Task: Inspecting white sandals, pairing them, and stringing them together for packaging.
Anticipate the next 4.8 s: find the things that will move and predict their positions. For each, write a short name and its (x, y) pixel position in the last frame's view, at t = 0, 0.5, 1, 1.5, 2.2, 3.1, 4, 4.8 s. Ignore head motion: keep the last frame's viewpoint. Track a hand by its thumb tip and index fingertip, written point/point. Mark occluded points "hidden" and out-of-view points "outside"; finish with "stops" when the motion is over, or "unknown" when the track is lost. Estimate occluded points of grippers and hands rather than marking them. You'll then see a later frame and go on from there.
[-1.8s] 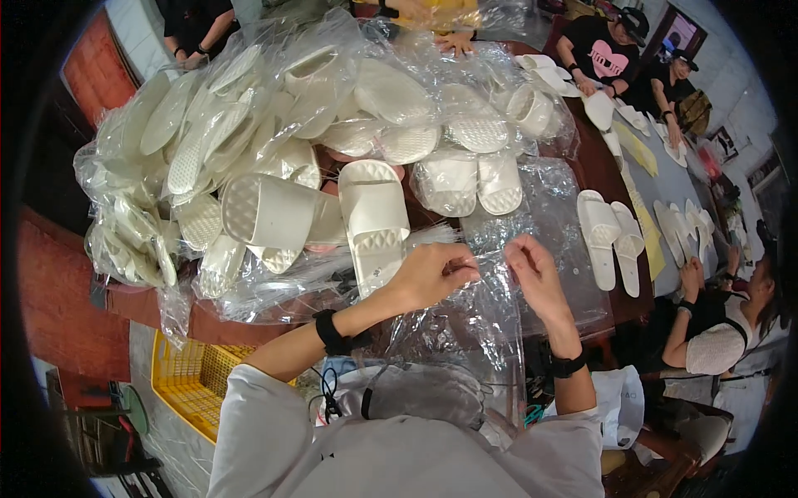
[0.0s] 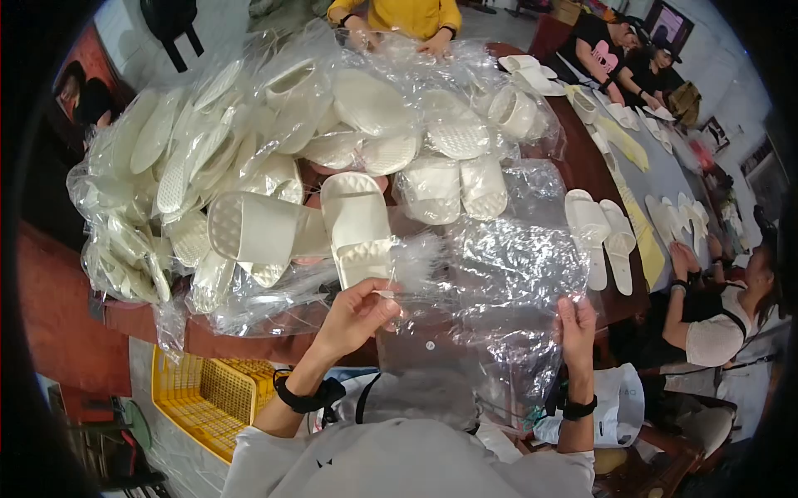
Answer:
clear plastic bag: (471, 324) (481, 312) (511, 321) (515, 315) (502, 314) (522, 295) (506, 273) (513, 269)
clear plastic bag: (451, 189) (451, 189) (451, 189) (451, 189) (470, 195) (473, 177) (472, 167) (466, 176)
white slide sandal: (433, 190) (433, 190) (433, 190) (433, 190) (436, 192) (444, 179) (442, 163) (433, 176)
white slide sandal: (483, 187) (483, 187) (483, 187) (483, 187) (490, 194) (494, 176) (496, 166) (490, 173)
left hand: (393, 300)/(396, 295) (402, 282)/(397, 287) (432, 252)/(430, 218) (438, 232)/(455, 202) (462, 228)/(466, 201) (469, 207)/(471, 201) (466, 196)/(471, 189) (466, 206)/(471, 199)
right hand: (561, 299)/(559, 306) (569, 307)/(567, 313) (571, 278)/(577, 284) (568, 289)/(580, 259) (501, 293)/(515, 264) (498, 279)/(512, 241) (487, 232)/(482, 207) (524, 256)/(537, 225)

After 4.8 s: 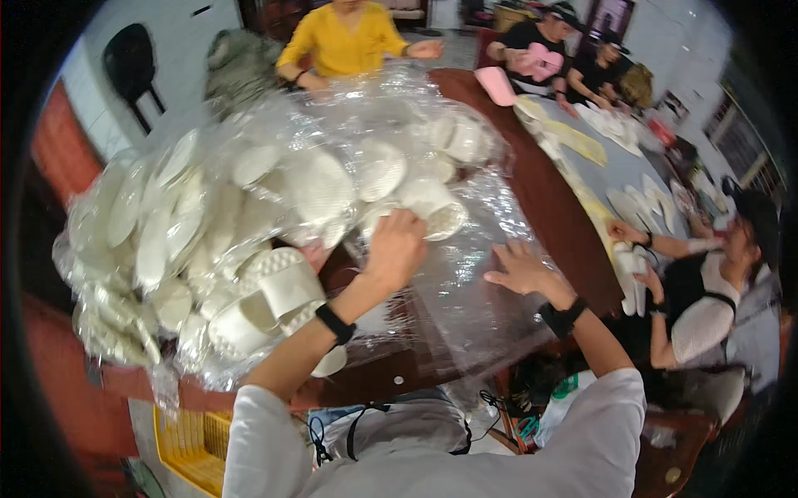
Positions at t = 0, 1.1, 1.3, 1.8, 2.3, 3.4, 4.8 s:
white slide sandal: (246, 324) (246, 324) (247, 321) (276, 375) (313, 362) stops
white slide sandal: (294, 299) (294, 299) (294, 299) (338, 333) (367, 336) (335, 329) (335, 329)
clear plastic bag: (414, 214) (417, 234) stops
white slide sandal: (380, 220) (394, 244) stops
left hand: (418, 243)/(421, 236) (253, 345)/(230, 335) (256, 335)/(239, 325) (243, 339)/(246, 337) (295, 327)/(295, 321) (294, 306)/(293, 301) (314, 311)/(316, 309)
right hand: (487, 280)/(498, 247) (368, 352)/(373, 317) (329, 320)/(338, 284) (374, 308)/(371, 289) (405, 324)/(405, 301) (324, 317)/(317, 300) (320, 308)/(322, 303)

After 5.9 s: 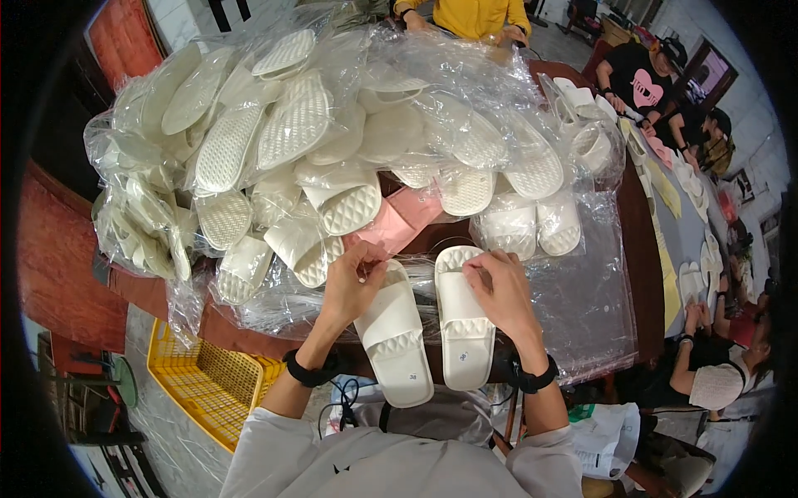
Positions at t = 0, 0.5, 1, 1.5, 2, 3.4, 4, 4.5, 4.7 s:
white slide sandal: (394, 334) (394, 332) (404, 327) (592, 345) (638, 286) stops
white slide sandal: (465, 317) (468, 312) (471, 312) (641, 324) (666, 290) (657, 288) stops
clear plastic bag: (509, 166) (509, 166) (509, 166) (509, 166) (509, 166) (506, 138) (192, 343) (389, 342) (417, 320)
white slide sandal: (531, 157) (531, 157) (531, 157) (531, 157) (531, 157) (518, 213) (490, 255) stops
white slide sandal: (466, 188) (466, 188) (466, 188) (466, 188) (466, 188) (434, 203) (405, 292) stops
left hand: (382, 267)/(381, 257) (382, 294)/(378, 277) (403, 301)/(399, 288) (518, 347)/(527, 327) (507, 363)/(524, 336) (404, 58)/(422, 70) (56, 225)/(61, 160) (319, 195)/(333, 192) (343, 209)/(352, 213)
right hand: (472, 270)/(475, 266) (452, 347)/(465, 329) (426, 333)/(442, 319) (620, 344)/(627, 335) (659, 277)/(663, 280) (520, 313)/(525, 297) (490, 333)/(509, 306) (509, 441)/(526, 392) (507, 445)/(519, 399)

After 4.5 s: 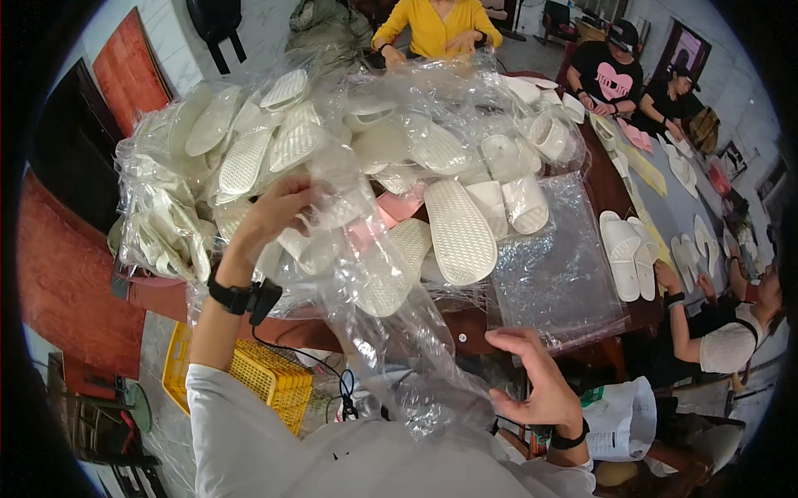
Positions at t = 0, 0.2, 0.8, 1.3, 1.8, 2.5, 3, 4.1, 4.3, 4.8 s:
clear plastic bag: (380, 311) (407, 298) (402, 295) (405, 286) (416, 281) (434, 288) (501, 294) (575, 291) (568, 297) (573, 299)
left hand: (318, 191)/(329, 191) (339, 207)/(346, 211) (334, 222)/(338, 229) (341, 205)/(348, 184) (395, 168)/(395, 180) (332, 229)/(331, 239) (389, 215)/(385, 212) (527, 208)/(524, 198) (515, 208)/(517, 178) (498, 191)/(498, 182)
right hand: (495, 392)/(497, 332) (495, 398)/(496, 346) (490, 355)/(489, 340) (520, 336)/(521, 335) (525, 342)/(527, 344) (561, 331)/(561, 336) (602, 317)/(599, 323) (548, 279)/(570, 245) (537, 286)/(553, 252) (540, 295)/(553, 261)

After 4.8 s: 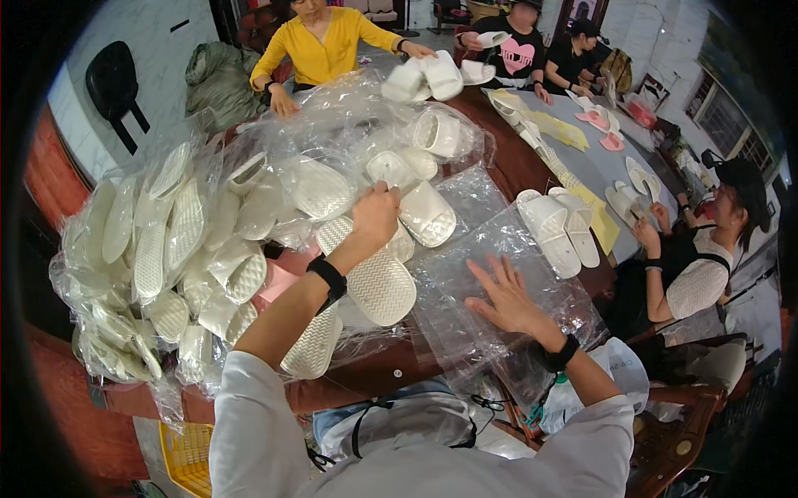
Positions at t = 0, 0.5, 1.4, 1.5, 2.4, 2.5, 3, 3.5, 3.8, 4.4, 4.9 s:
clear plastic bag: (505, 299) (483, 286) (478, 276) stops
white slide sandal: (372, 274) (372, 274) (372, 274) (372, 274) (382, 255) (398, 283) (388, 325) (374, 326) (380, 322) (376, 324) (371, 322)
white slide sandal: (312, 339) (312, 339) (312, 339) (312, 339) (281, 321) (301, 348) (331, 345) (318, 349) (314, 350) (317, 347) (323, 345)
clear plastic bag: (411, 220) (400, 198) (392, 228) stops
white slide sandal: (397, 240) (384, 219) (370, 237) stops
white slide sandal: (428, 214) (417, 182) (414, 218) stops
left hand: (397, 211)/(394, 202) (377, 176)/(372, 172) (346, 293)/(353, 267) (335, 307)/(343, 277) (239, 298)/(256, 298) (259, 299)/(270, 303) (298, 302)/(303, 304) (288, 326)/(284, 308) (296, 340)/(298, 323) (314, 352)/(298, 315) (327, 353)/(312, 311)
right hand: (469, 304)/(474, 264) (429, 270)/(435, 239) (416, 306)/(423, 285) (413, 312)/(419, 286) (447, 230)/(439, 212) (448, 224)/(442, 212) (382, 261)/(382, 255) (382, 363)/(372, 350) (385, 357)/(372, 346) (399, 356)/(390, 346) (350, 341)/(370, 344)

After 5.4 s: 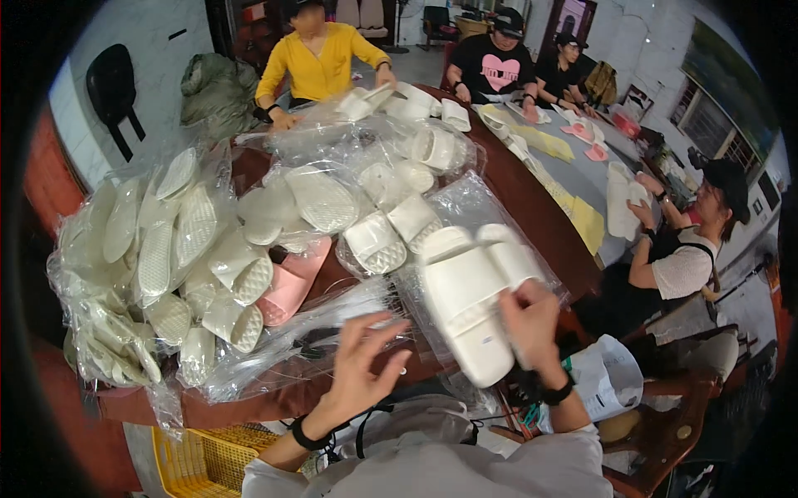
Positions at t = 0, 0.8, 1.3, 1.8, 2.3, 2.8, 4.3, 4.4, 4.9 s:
white slide sandal: (514, 264) (567, 244) stops
white slide sandal: (464, 303) (536, 239) (536, 249) stops
clear plastic bag: (393, 233) (393, 233) (397, 232) (390, 215) (349, 274) (331, 277) (115, 235) (90, 249) (317, 347)
white slide sandal: (374, 243) (374, 243) (379, 236) (367, 212) (327, 266) (321, 249) (275, 277) stops
white slide sandal: (415, 220) (415, 220) (418, 225) (418, 212) (375, 277) (340, 301) (292, 331) stops
left hand: (405, 358)/(403, 327) (373, 294)/(377, 267) (371, 260)/(373, 254) (335, 218)/(336, 212) (303, 288)/(287, 274) (275, 240)/(272, 237) unknown
right hand: (503, 292)/(514, 304) (522, 252)/(530, 241) (443, 285)/(452, 263) (445, 237)/(460, 224) (377, 315)/(385, 314) (327, 359)/(324, 346) (370, 337)/(366, 316) (383, 333)/(380, 311) (434, 381)/(452, 338)

